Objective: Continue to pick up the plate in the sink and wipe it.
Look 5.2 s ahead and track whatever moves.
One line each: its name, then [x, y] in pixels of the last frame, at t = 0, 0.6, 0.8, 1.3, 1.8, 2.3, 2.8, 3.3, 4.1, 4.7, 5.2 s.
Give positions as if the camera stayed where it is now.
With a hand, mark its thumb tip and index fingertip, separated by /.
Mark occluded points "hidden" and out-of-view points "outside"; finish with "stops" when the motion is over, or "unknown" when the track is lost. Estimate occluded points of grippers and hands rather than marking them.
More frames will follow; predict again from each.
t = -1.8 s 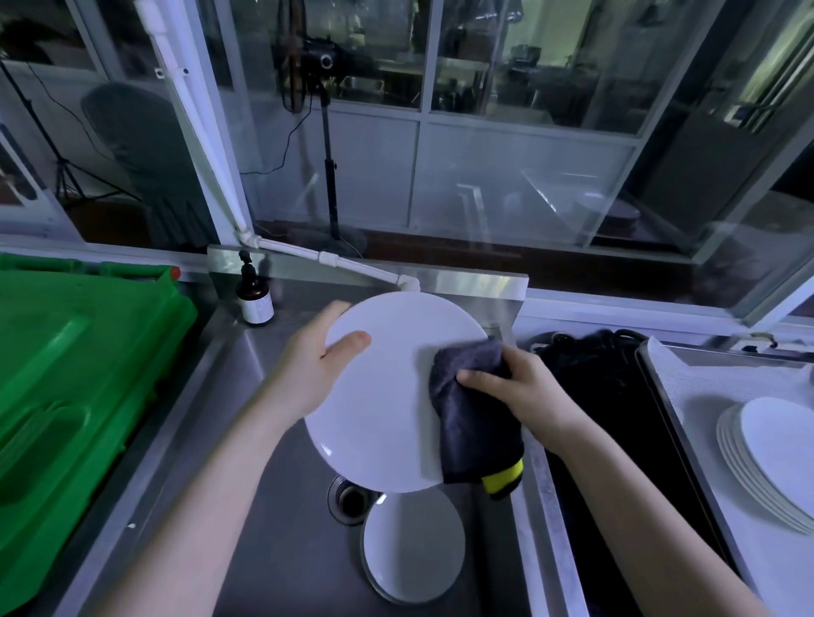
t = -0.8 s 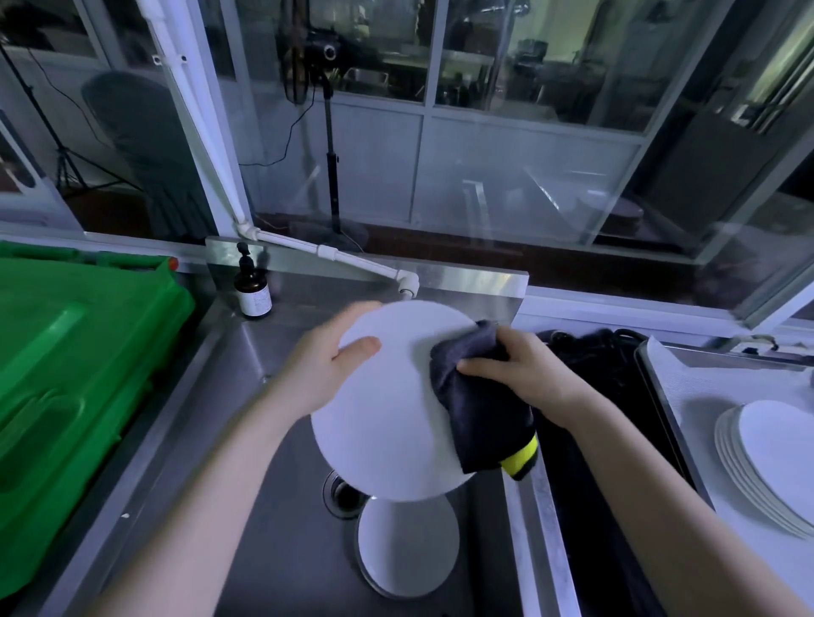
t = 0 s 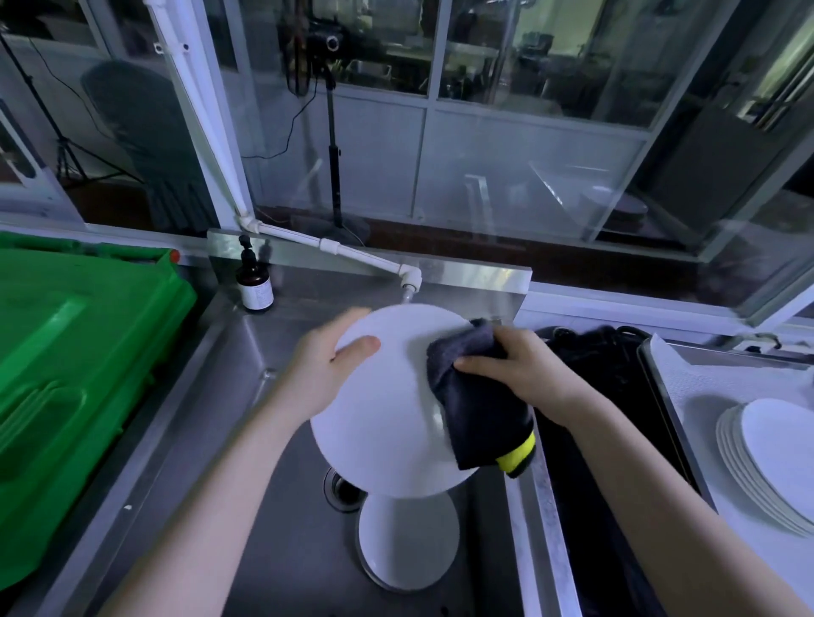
white round plate: [404, 399] [390, 404] [389, 406] [386, 360] [383, 367] [398, 380] [412, 379] [387, 362] [386, 372] [427, 364] [508, 353]
dark cloth with yellow stripe: [481, 401] [439, 407] [431, 418] [424, 396] [398, 438] [407, 397] [408, 407] [407, 451] [446, 454] [458, 469] [671, 537]
left hand: [376, 338]/[383, 322] [361, 349]/[345, 346] [358, 390]/[344, 357] [349, 365]/[331, 319] [346, 374]/[329, 316] [358, 377]/[348, 315] [370, 385]/[364, 315] [341, 365]/[316, 300] [339, 371]/[318, 308] [397, 351]/[383, 296] [489, 329]/[467, 284]
right hand: [457, 363]/[463, 358] [427, 419]/[415, 399] [410, 449]/[399, 417] [402, 391]/[402, 338] [403, 364]/[397, 315] [384, 374]/[373, 321] [386, 362]/[365, 312] [455, 387]/[456, 339] [459, 375]/[451, 327] [529, 412]/[513, 407] [578, 439]/[606, 399]

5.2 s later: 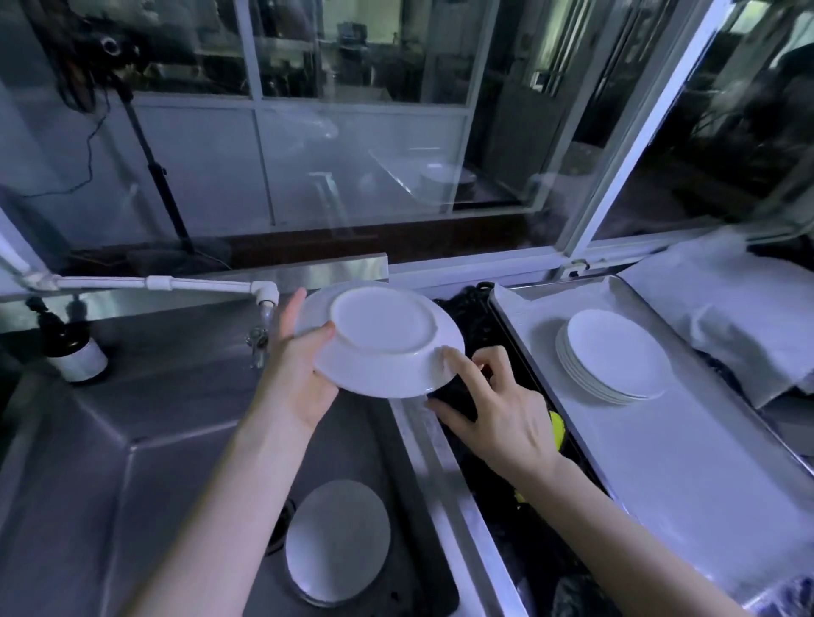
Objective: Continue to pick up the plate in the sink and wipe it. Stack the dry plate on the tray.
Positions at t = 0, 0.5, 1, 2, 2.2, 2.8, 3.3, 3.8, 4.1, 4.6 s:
white round plate: [379, 338] [500, 328] [621, 360] [601, 362] [597, 362] [600, 364] [598, 354] stops
dark cloth with yellow stripe: [515, 452] [616, 444] [701, 450] [694, 437] [687, 436] [691, 442] [617, 424] [437, 527] [423, 540] [395, 571]
left hand: [335, 325]/[306, 287] [463, 289]/[455, 289] [576, 333]/[594, 314] [577, 350]/[585, 327] [575, 346]/[579, 326] [576, 344]/[565, 323] [459, 384]/[473, 371] [305, 527]/[309, 514] [301, 535]/[293, 522] [296, 560]/[287, 523]
right hand: [433, 399]/[448, 356] [597, 341]/[583, 330] [719, 362]/[751, 392] [677, 374]/[670, 355] [673, 372]/[663, 357] [676, 370]/[671, 347] [553, 368]/[536, 342] [372, 489]/[361, 464] [358, 505]/[351, 479] [370, 520]/[364, 493]

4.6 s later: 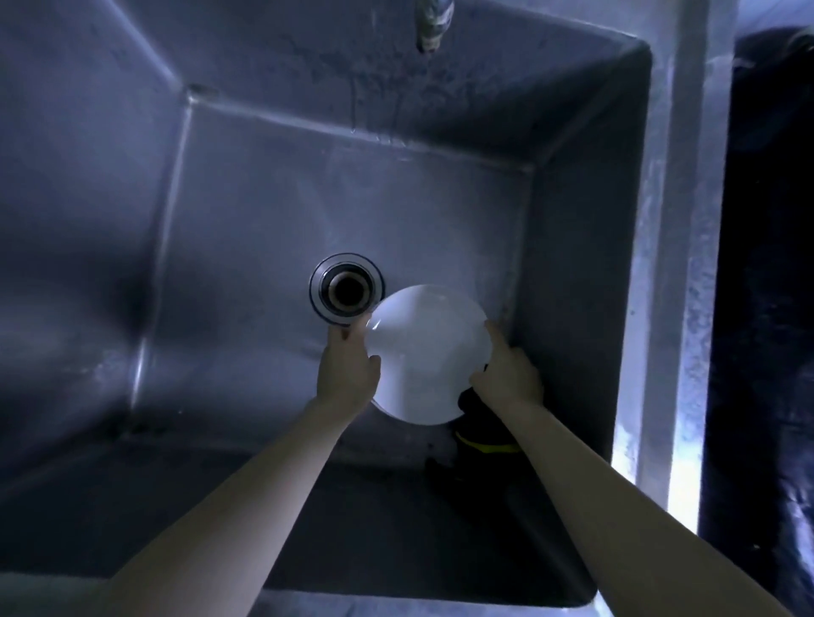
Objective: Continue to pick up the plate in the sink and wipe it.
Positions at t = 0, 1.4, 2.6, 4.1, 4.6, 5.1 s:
white round plate: [427, 354] [534, 292] hidden hidden hidden hidden
dark cloth with yellow stripe: [486, 443] outside hidden hidden hidden hidden
left hand: [370, 359]/[372, 309] [328, 230]/[353, 134] unknown
right hand: [478, 367]/[482, 327] outside unknown

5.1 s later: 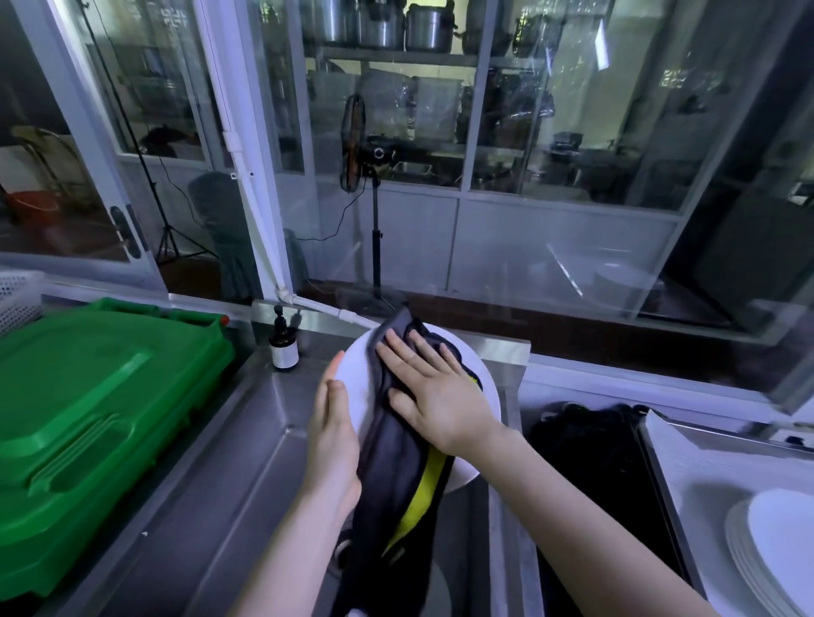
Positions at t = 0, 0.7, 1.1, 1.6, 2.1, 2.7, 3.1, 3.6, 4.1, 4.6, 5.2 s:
white round plate: [417, 407] [390, 406] [409, 437] [401, 424] [406, 396] [404, 429] [405, 418] [415, 399] [409, 423] [406, 430] [404, 410]
dark cloth with yellow stripe: [404, 464] [415, 471] [466, 459] [459, 463] [427, 458] [468, 441] [451, 474] [449, 452] [470, 441] [454, 478] [416, 476]
left hand: [333, 375]/[346, 346] [309, 377]/[329, 349] [340, 369]/[362, 344] [335, 357]/[359, 336] [350, 386]/[336, 363] [375, 367]/[386, 342] [356, 368]/[364, 343] [376, 378]/[365, 359] [395, 370]/[393, 364] [370, 383]/[364, 364] [352, 391]/[350, 377]
right hand: [390, 389]/[380, 340] [435, 407]/[450, 374] [422, 379]/[422, 348] [444, 392]/[447, 358] [458, 382]/[460, 365] [427, 380]/[429, 356] [454, 398]/[456, 376] [467, 370]/[467, 353] [427, 376]/[435, 355] [455, 405]/[455, 383] [456, 399]/[458, 391]

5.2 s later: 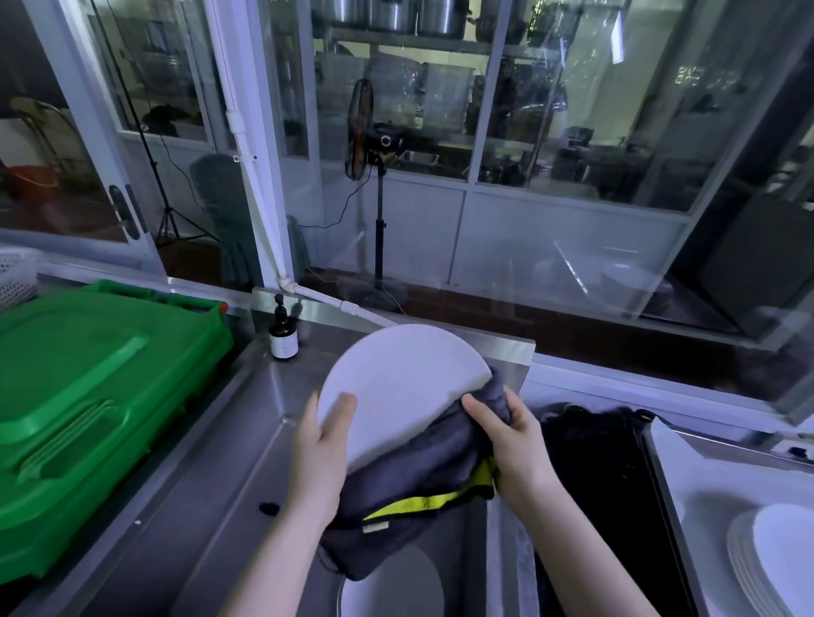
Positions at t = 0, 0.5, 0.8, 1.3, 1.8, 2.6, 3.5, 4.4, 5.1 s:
white round plate: [407, 412] [398, 449] [401, 416] [393, 437] [403, 410] [383, 429] [408, 405] [392, 380] [405, 395]
dark cloth with yellow stripe: [417, 481] [457, 472] [411, 489] [447, 468] [451, 456] [418, 448] [399, 469] [397, 492] [467, 443]
left hand: [353, 391]/[352, 376] [382, 383]/[379, 370] [347, 380]/[337, 366] [383, 382]/[379, 363] [361, 365]/[361, 367] [371, 402]/[366, 383] [367, 402]/[356, 351] [345, 378]/[334, 340] [347, 367]/[350, 327]
right hand: [462, 403]/[463, 394] [430, 403]/[435, 392] [453, 398]/[453, 382] [424, 394]/[431, 381] [451, 378]/[450, 361] [424, 452]/[399, 426] [377, 467]/[373, 406] [387, 492]/[395, 431] [432, 365]/[431, 313]

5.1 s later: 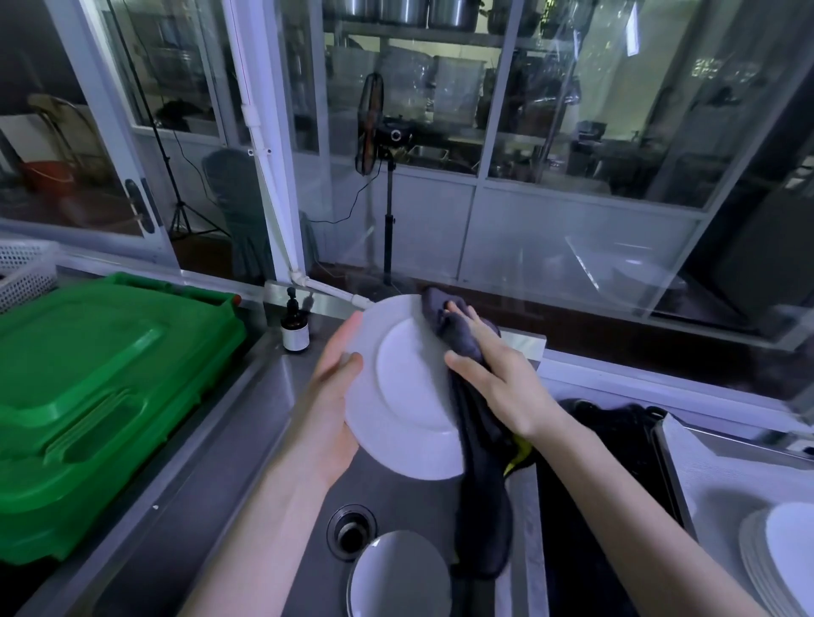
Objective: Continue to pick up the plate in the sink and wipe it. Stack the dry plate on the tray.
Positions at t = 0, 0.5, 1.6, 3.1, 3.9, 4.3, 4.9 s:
white round plate: [420, 385] [408, 413] [397, 393] [616, 465] outside outside outside
dark cloth with yellow stripe: [481, 433] [453, 452] [478, 463] outside outside outside outside
left hand: [362, 357]/[365, 318] [364, 372]/[359, 328] [344, 365]/[334, 336] [531, 421]/[538, 425] [792, 543]/outside [784, 540]/[789, 526] [787, 549]/[792, 553]
right hand: [446, 355]/[446, 305] [421, 358]/[426, 318] [491, 451]/[480, 398] [696, 529]/[749, 574] outside outside outside

